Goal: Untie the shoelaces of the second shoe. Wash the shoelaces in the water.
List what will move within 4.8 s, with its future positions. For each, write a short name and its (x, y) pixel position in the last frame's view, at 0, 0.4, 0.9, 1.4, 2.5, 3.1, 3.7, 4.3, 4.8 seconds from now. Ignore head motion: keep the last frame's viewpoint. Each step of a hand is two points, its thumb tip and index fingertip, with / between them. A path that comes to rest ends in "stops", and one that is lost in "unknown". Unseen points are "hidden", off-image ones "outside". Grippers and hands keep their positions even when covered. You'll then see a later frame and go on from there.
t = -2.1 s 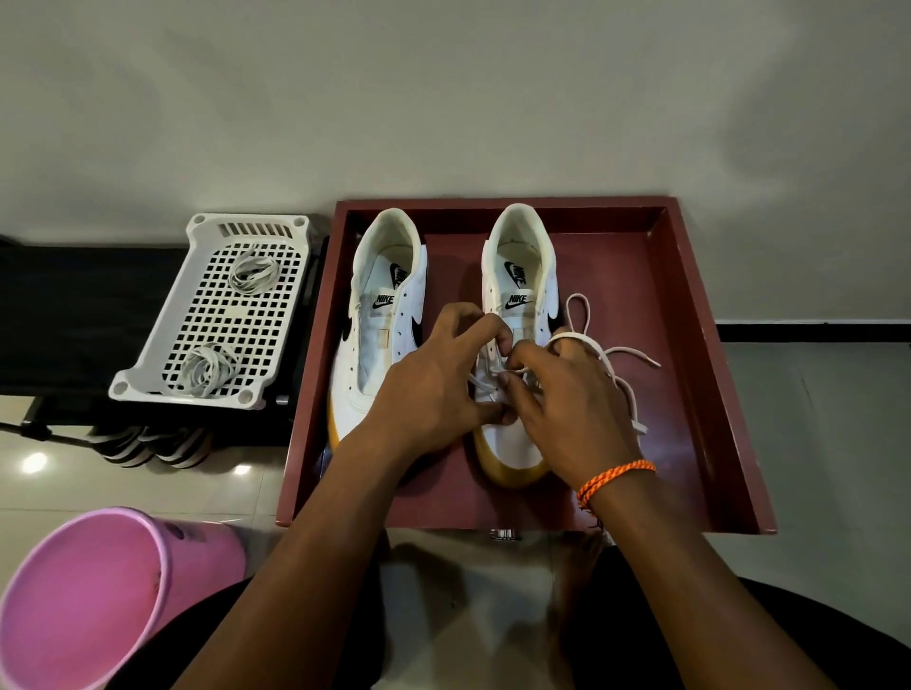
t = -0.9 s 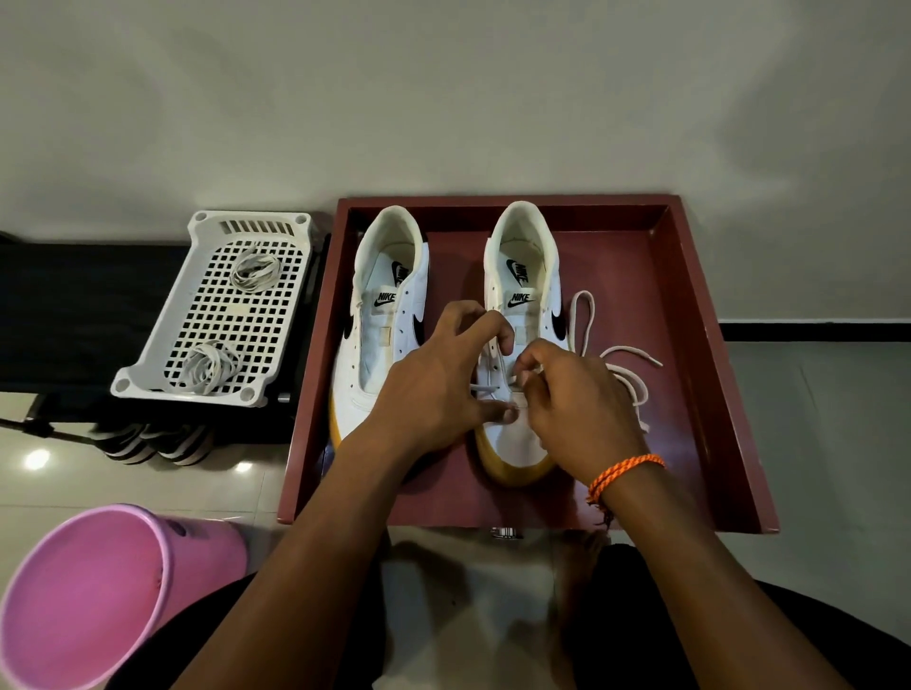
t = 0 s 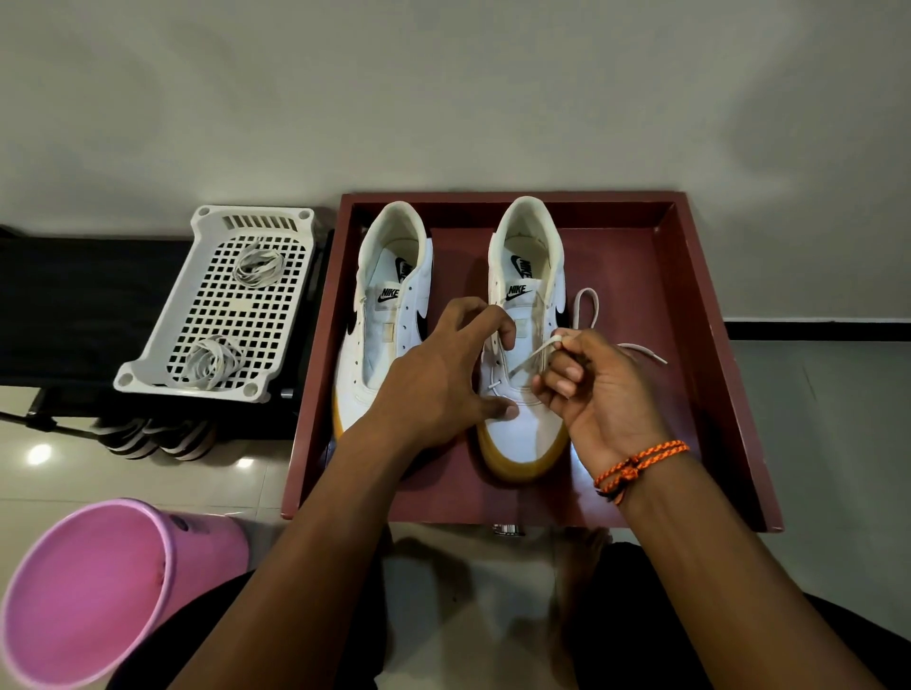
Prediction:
white shoelace: (587, 339) (585, 346) (611, 386) (597, 372) (386, 349) (80, 474) (150, 580) stops
white shoelace: (259, 265) (259, 265) (259, 265) (259, 265) (259, 265) (259, 265) (259, 265) (228, 269) (249, 278)
left hand: (519, 415)/(508, 345) (519, 415)/(507, 348) (519, 414)/(504, 347) (520, 415)/(512, 343) (338, 426)/(367, 364) (13, 536)/(18, 521) (35, 536)/(40, 513) (178, 337)/(171, 303) (201, 360)/(215, 356)
right hand: (559, 338)/(561, 344) (572, 347)/(585, 357) (646, 317)/(636, 322) (589, 401)/(619, 373) (305, 346)/(294, 322) (4, 497)/(6, 503) (44, 515)/(45, 518) (197, 283)/(186, 269) (241, 285)/(241, 274)

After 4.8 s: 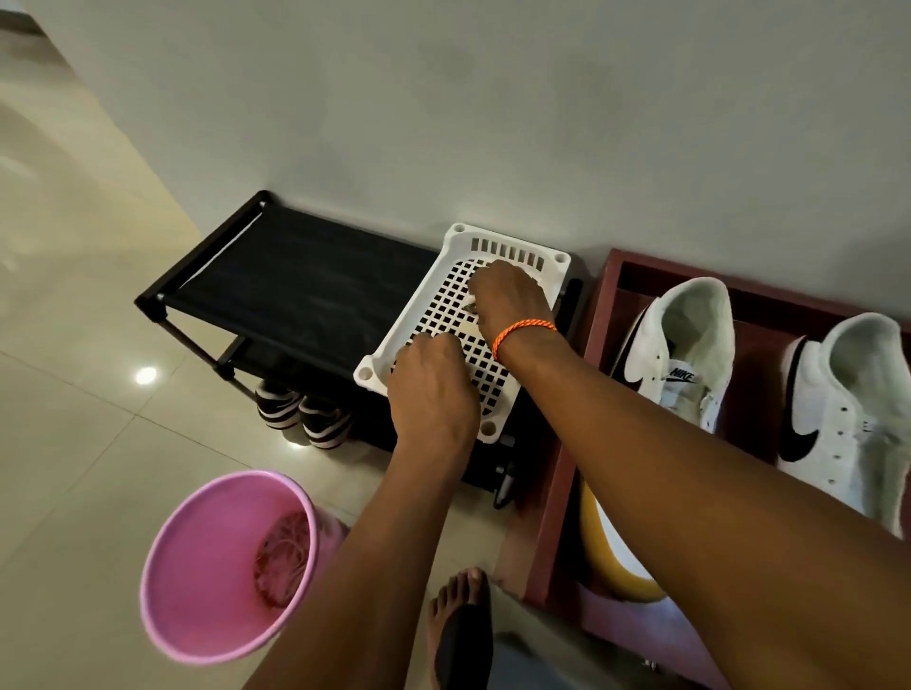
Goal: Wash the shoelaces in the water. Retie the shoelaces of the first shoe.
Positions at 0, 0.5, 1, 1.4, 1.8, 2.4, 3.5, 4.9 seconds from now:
white shoelace: hidden (558, 345) (794, 446) (795, 443) (876, 461) (860, 463) (831, 487) (692, 447)
white shoelace: (471, 300) (587, 272) (901, 450) (888, 482) (888, 482) outside outside outside
white Nike sneaker: (845, 434) (845, 434) (845, 434) (848, 494) outside outside outside outside
white Nike sneaker: (669, 413) (669, 413) (669, 413) (669, 413) (669, 413) (669, 413) (669, 413) (653, 431)
left hand: (436, 376)/(451, 376) (582, 326)/(568, 319) (806, 431)/(808, 425) (796, 433)/(791, 434) (896, 455)/(881, 444) (909, 428)/(857, 420) (695, 431)/(715, 435) (618, 405)/(622, 402)
right hand: (476, 309)/(476, 297) (577, 266)/(586, 258) (893, 430)/outside (865, 556)/outside outside outside outside (701, 435)/(694, 438)

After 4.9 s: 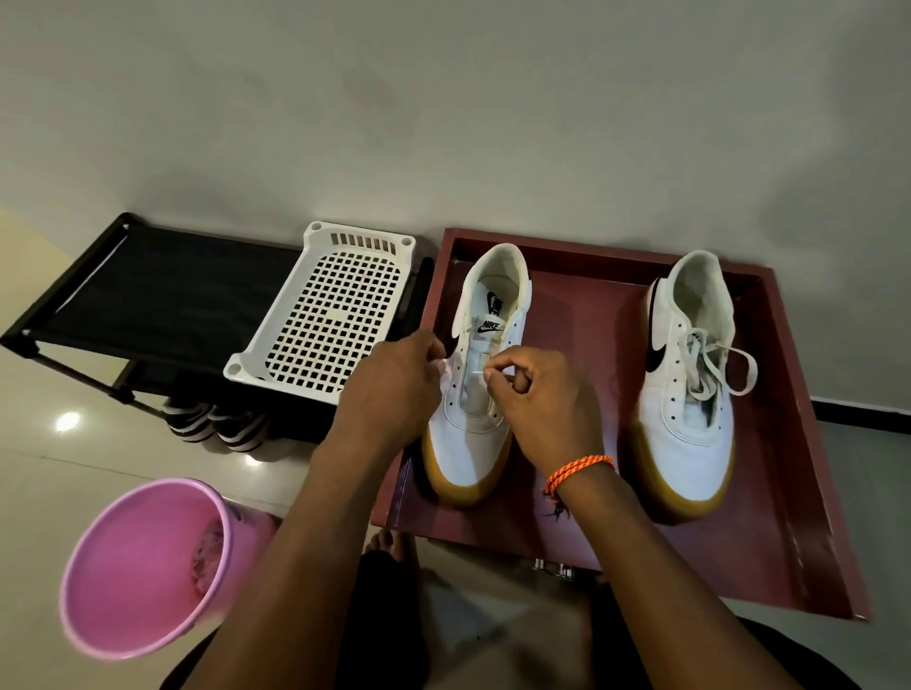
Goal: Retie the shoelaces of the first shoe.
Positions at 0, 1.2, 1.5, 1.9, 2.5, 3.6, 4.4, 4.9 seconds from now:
white shoelace: (487, 378) (586, 398) (586, 396) (587, 396) (496, 393) (479, 353) (464, 386) (451, 383)
white Nike sneaker: (478, 374) (504, 363) (505, 362) (506, 363) (504, 362) (506, 362) (507, 363) (516, 356)
left hand: (435, 357)/(442, 354) (476, 403)/(474, 354) (475, 401)/(473, 351) (475, 401)/(459, 398) (477, 379)/(471, 384) (460, 310)/(464, 328) (489, 362)/(481, 385) (459, 330)/(467, 351)
right hand: (490, 368)/(486, 372) (508, 386)/(495, 396) (499, 391)/(490, 399) (501, 387)/(488, 387) (492, 401)/(503, 353) (493, 404)/(501, 363) (491, 407)/(513, 400) (512, 390)/(533, 402)

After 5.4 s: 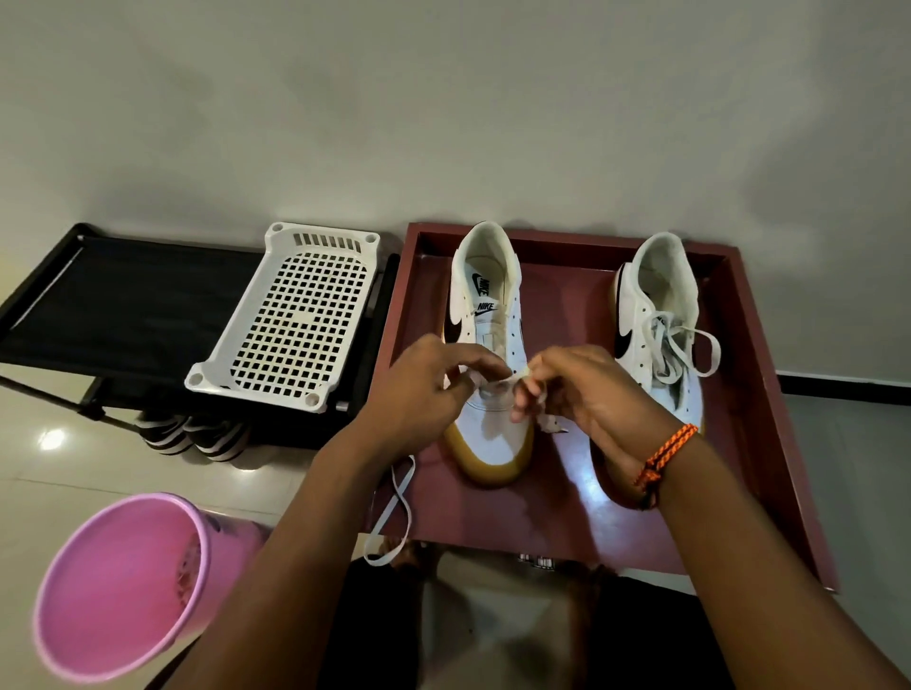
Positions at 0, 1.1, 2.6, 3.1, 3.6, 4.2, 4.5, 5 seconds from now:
white shoelace: (491, 387) (476, 364) (527, 403) (523, 397) (481, 351) (477, 355) (518, 359) (472, 368)
left hand: (467, 376)/(500, 372) (498, 343)/(497, 373) (500, 330)/(529, 336) (506, 344)/(520, 333) (420, 331)/(442, 318) (415, 312)/(439, 303) (501, 330)/(528, 326) (448, 309)/(461, 297)
right hand: (534, 368)/(538, 397) (506, 356)/(485, 329) (510, 339)/(509, 383) (532, 369)/(516, 382) (544, 363)/(546, 385) (547, 367)/(545, 403) (522, 348)/(526, 387) (558, 359)/(537, 378)

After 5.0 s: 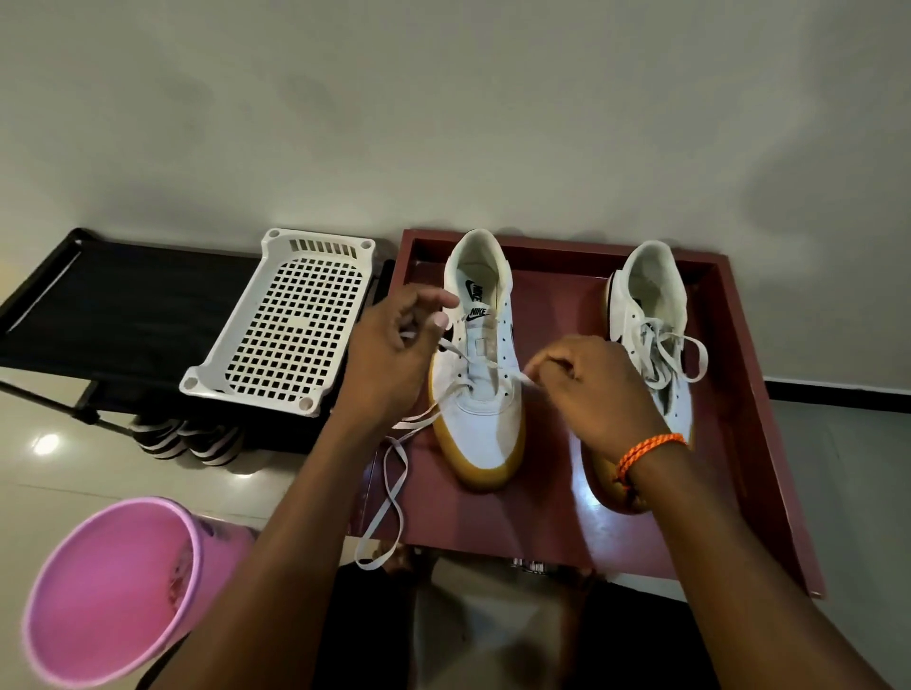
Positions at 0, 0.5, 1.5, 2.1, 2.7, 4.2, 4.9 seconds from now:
white shoelace: (463, 373) (453, 350) (502, 370) (470, 384) (473, 385) (483, 393) (483, 391)
left hand: (439, 314)/(452, 302) (413, 316)/(426, 311) (500, 348)/(509, 356) (477, 366)/(479, 370) (494, 382)/(496, 381) (509, 404)/(498, 381) (515, 413)/(496, 378)
right hand: (547, 363)/(526, 383) (519, 354)/(514, 385) (516, 362)/(494, 370) (534, 376)/(516, 344) (520, 400)/(510, 340) (503, 391)/(512, 408) (510, 376)/(536, 409)

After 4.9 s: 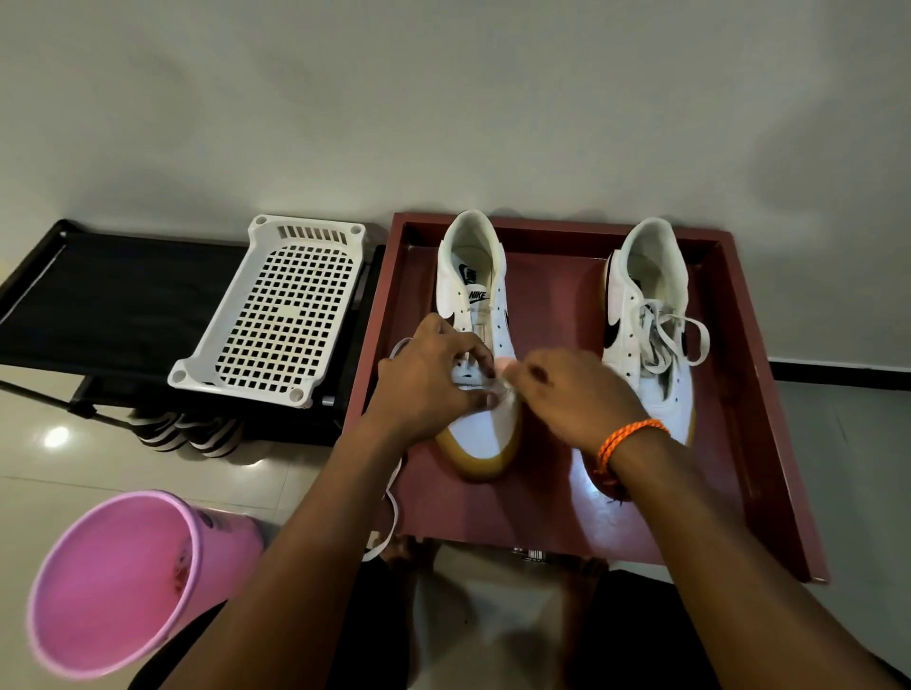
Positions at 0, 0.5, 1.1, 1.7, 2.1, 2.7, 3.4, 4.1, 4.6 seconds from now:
white shoelace: (477, 378) (506, 365) (476, 375) (557, 323) (483, 380) (480, 397) (505, 406) (635, 419) (520, 385)
left hand: (510, 401)/(489, 366) (507, 396)/(488, 355) (506, 392)/(490, 360) (501, 402)/(464, 357) (471, 379)/(445, 394) (451, 358)/(433, 400) (413, 358)/(409, 417) unknown
right hand: (504, 363)/(531, 396) (528, 323)/(531, 373) (492, 378)/(508, 399) (570, 286)/(599, 320) (552, 371)/(532, 344) (517, 362)/(514, 366) (556, 365)/(569, 422) (710, 127)/(686, 327) (592, 281)/(581, 336)

